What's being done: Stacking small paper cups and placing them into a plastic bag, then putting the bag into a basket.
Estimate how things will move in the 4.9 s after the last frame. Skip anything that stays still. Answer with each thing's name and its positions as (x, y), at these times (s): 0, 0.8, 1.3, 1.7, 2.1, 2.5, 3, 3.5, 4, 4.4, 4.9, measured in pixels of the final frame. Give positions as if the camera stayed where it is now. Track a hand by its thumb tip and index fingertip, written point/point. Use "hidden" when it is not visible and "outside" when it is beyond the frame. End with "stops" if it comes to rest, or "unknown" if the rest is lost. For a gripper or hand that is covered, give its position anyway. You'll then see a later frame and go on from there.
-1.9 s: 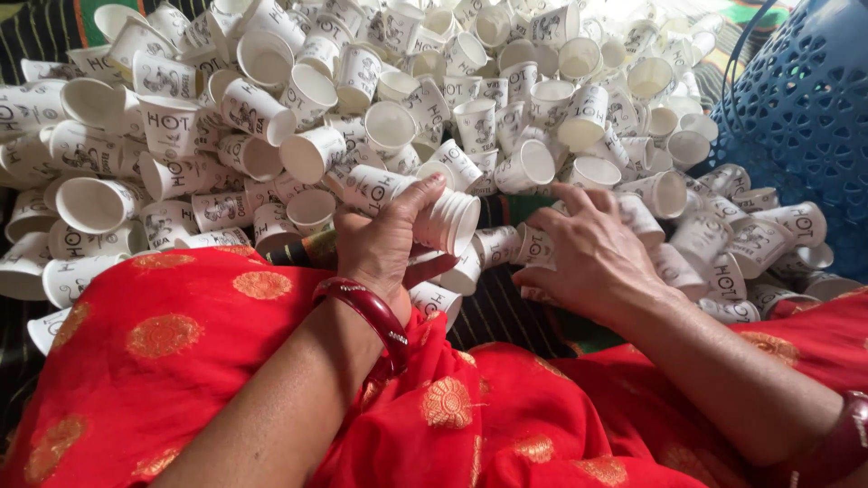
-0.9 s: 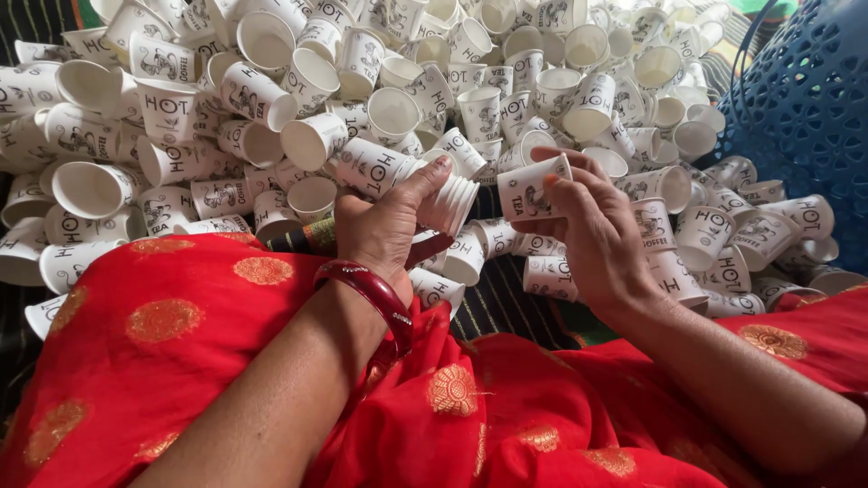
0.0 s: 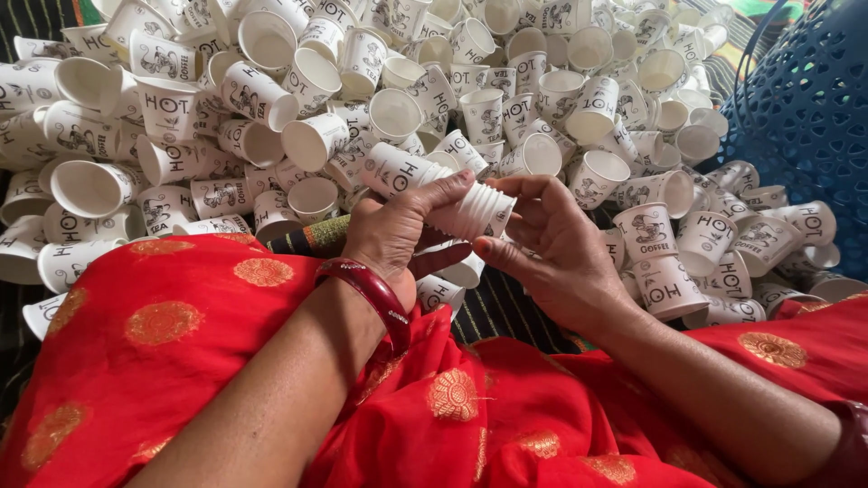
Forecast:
stack of nested paper cups: (438, 191) (409, 175) (413, 174) (400, 169) (401, 171) (409, 169) (415, 172) (416, 170) (442, 183) (419, 177) (401, 175)
white printed paper cup: (500, 238) (500, 238) (510, 256) (550, 201) (525, 193) (520, 190) (527, 189) (514, 202) hidden hidden hidden
white printed paper cup: (464, 267) (464, 267) (464, 267) (464, 267) (464, 267) (464, 267) (464, 267) (464, 267) (464, 267) (502, 276) (520, 228)
left hand: (462, 176)/(448, 180) (432, 156)/(431, 170) (441, 159)/(428, 166) (428, 151)/(409, 155) (429, 153)/(410, 158) (436, 154)/(418, 159) (441, 156)/(424, 163) (449, 158)/(422, 159) (468, 173)/(457, 179) (446, 160)/(430, 163) (431, 154)/(420, 164)
right hand: (481, 241)/(495, 188) (514, 275)/(493, 215) (512, 283)/(502, 231) (522, 197)/(560, 166) (518, 196)/(529, 162) (515, 192)/(528, 175) (511, 198)/(538, 178) (495, 214)/(519, 190) (471, 260)/(503, 173) (506, 305)/(480, 253) (521, 224)/(512, 207)

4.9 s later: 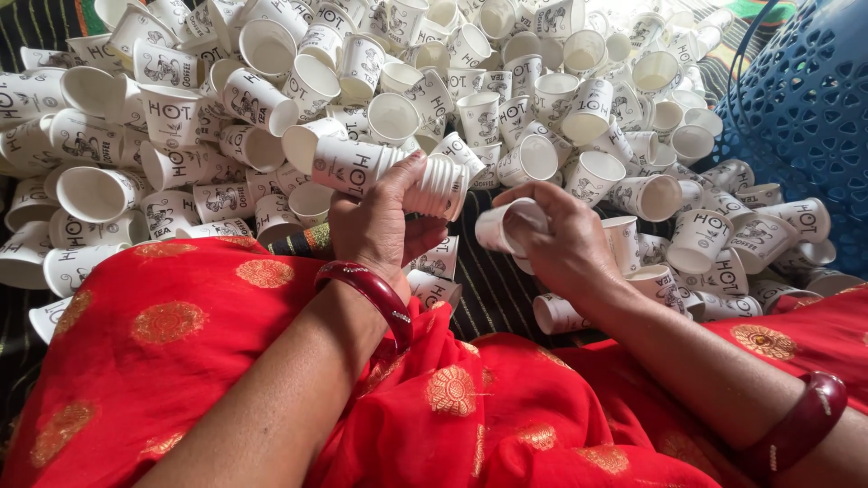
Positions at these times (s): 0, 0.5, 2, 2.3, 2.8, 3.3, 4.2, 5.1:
stack of nested paper cups: (391, 176) (406, 178) (429, 186) (403, 182) (402, 181) (437, 197) (421, 185) (429, 189)
white printed paper cup: (618, 244) (618, 244) (585, 213) (545, 199) (505, 207) hidden hidden hidden
white printed paper cup: hidden hidden (534, 248) (534, 248) (534, 248) (526, 249) (511, 253) (509, 239)
left hand: (420, 155)/(409, 166) (432, 163)/(416, 169) (450, 172)/(446, 182) (429, 168)/(418, 175) (429, 167)/(418, 172) (459, 184)/(455, 195) (443, 170)/(432, 176) (453, 177)/(420, 173)
right hand: (511, 223)/(501, 207) (504, 226)/(510, 194) (579, 219)/(598, 174) (569, 187)/(580, 158) (537, 202)/(538, 184) (512, 215)/(516, 195) (502, 282)/(507, 233) (484, 268)/(510, 218)

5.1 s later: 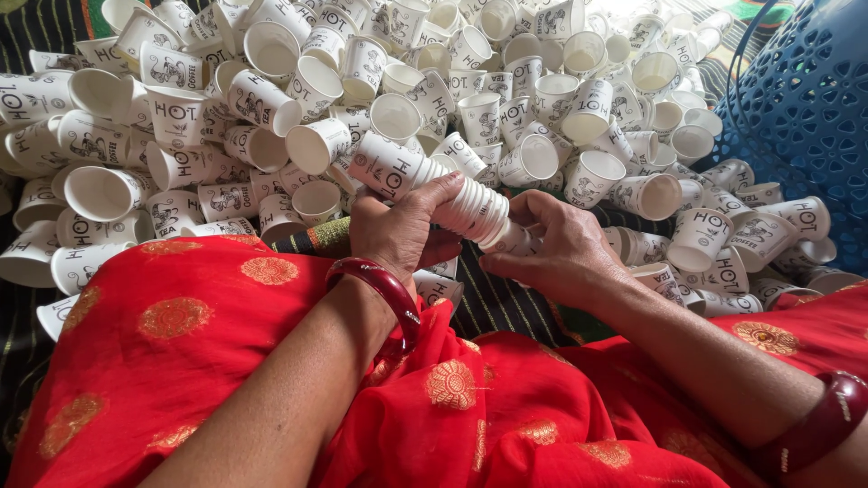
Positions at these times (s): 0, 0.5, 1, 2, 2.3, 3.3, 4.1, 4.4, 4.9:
stack of nested paper cups: (431, 190) (435, 192) (434, 194) (468, 209) (498, 221) (506, 238) (494, 239) (491, 246) (493, 239)
white printed paper cup: (437, 290) (437, 290) (437, 290) (437, 290) (437, 290) hidden (454, 155) (488, 181) (499, 191)
left hand: (456, 178)/(423, 174) (459, 183)/(425, 190) (462, 184)/(431, 192) (489, 236)/(467, 210) (434, 276)/(440, 235) (434, 271)/(419, 237) (466, 155)/(424, 123) (505, 188)/(478, 147) (522, 217)/(503, 164)
right hand: (487, 268)/(513, 218) (487, 262)/(513, 210) (483, 265)/(506, 211) (466, 270)/(490, 215) (474, 269)/(482, 211) (483, 215)/(506, 161) (469, 226)/(492, 185) (484, 230)/(499, 178) (475, 243)/(504, 177)

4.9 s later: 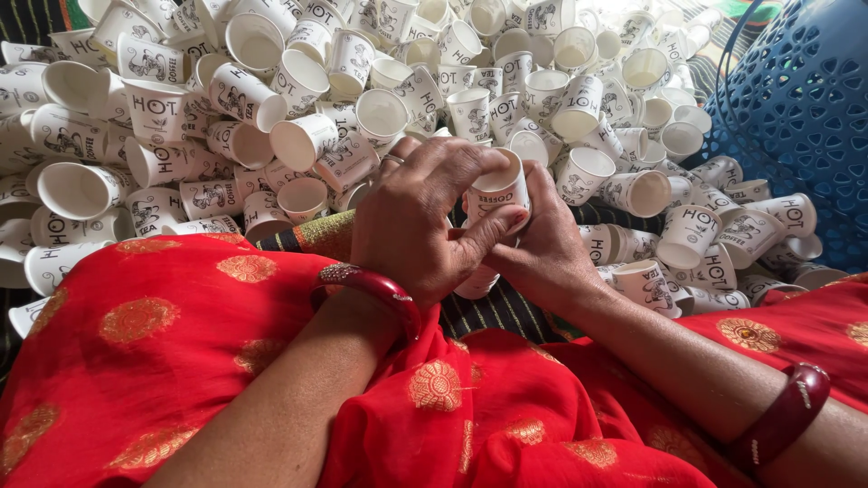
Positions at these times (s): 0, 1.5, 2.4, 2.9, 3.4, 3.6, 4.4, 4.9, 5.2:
white printed paper cup: hidden hidden (413, 163) (470, 146) (497, 176) (499, 176) hidden hidden hidden
left hand: (518, 215)/(499, 161) (400, 273)/(390, 245) (437, 175)/(383, 135) (499, 162)/(446, 123) (511, 199)/(484, 151) (511, 206)/(488, 152) (522, 224)/(505, 181) (447, 187)/(437, 185) (440, 231)/(438, 197)
right hand: (470, 241)/(500, 175) (455, 234)/(478, 195) (454, 234)/(479, 192) (468, 231)/(488, 175) (469, 234)/(486, 179) (466, 237)/(485, 183) (470, 239)/(496, 169) (462, 225)/(491, 169) (462, 227)/(489, 175)

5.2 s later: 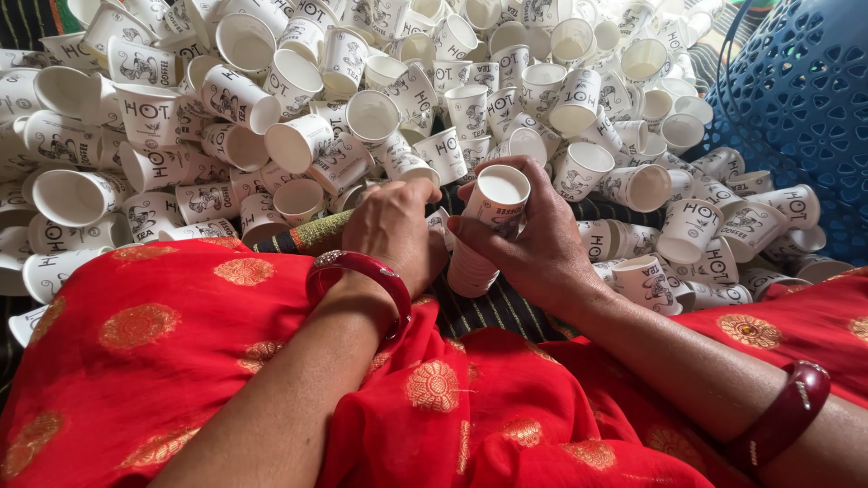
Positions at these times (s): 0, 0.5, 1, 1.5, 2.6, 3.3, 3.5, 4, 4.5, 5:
white printed paper cup: (439, 228) (448, 238) (432, 203) (417, 172) hidden (477, 168) (485, 181) (485, 176) hidden hidden
left hand: (433, 232)/(431, 197) (453, 230)/(440, 221) (449, 231)/(431, 211) (445, 177)/(398, 147) (493, 167)/(430, 133) (521, 207)/(474, 139) (522, 218)/(487, 150) (518, 223)/(493, 154) (522, 233)/(506, 177) (397, 181)/(378, 157)
right hand: (454, 228)/(480, 175) (455, 229)/(479, 176) (458, 229)/(479, 179) (452, 231)/(477, 179) (463, 227)/(488, 168) (464, 238)/(480, 167) (463, 235)/(480, 184) (464, 237)/(479, 192) (466, 235)/(473, 186) (447, 239)/(461, 201)

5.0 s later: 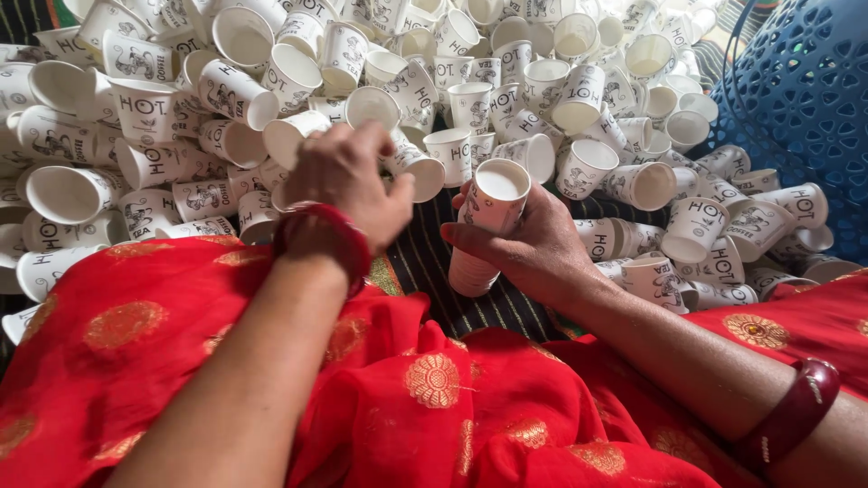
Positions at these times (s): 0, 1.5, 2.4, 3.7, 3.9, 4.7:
stack of nested paper cups: (487, 226) (489, 226) (494, 225) (487, 212) stops
white printed paper cup: (415, 171) (432, 192) (505, 165) hidden hidden hidden
left hand: (402, 179)/(383, 155) (443, 186)/(428, 174) (527, 193)/(508, 145) (529, 204)/(491, 134) (532, 209)/(492, 135) (524, 203)/(487, 138)
right hand: (452, 237)/(465, 199) (454, 235)/(469, 200) (477, 241)/(468, 211) (541, 215)/(542, 152) (539, 216)/(541, 158) (530, 218)/(567, 168)

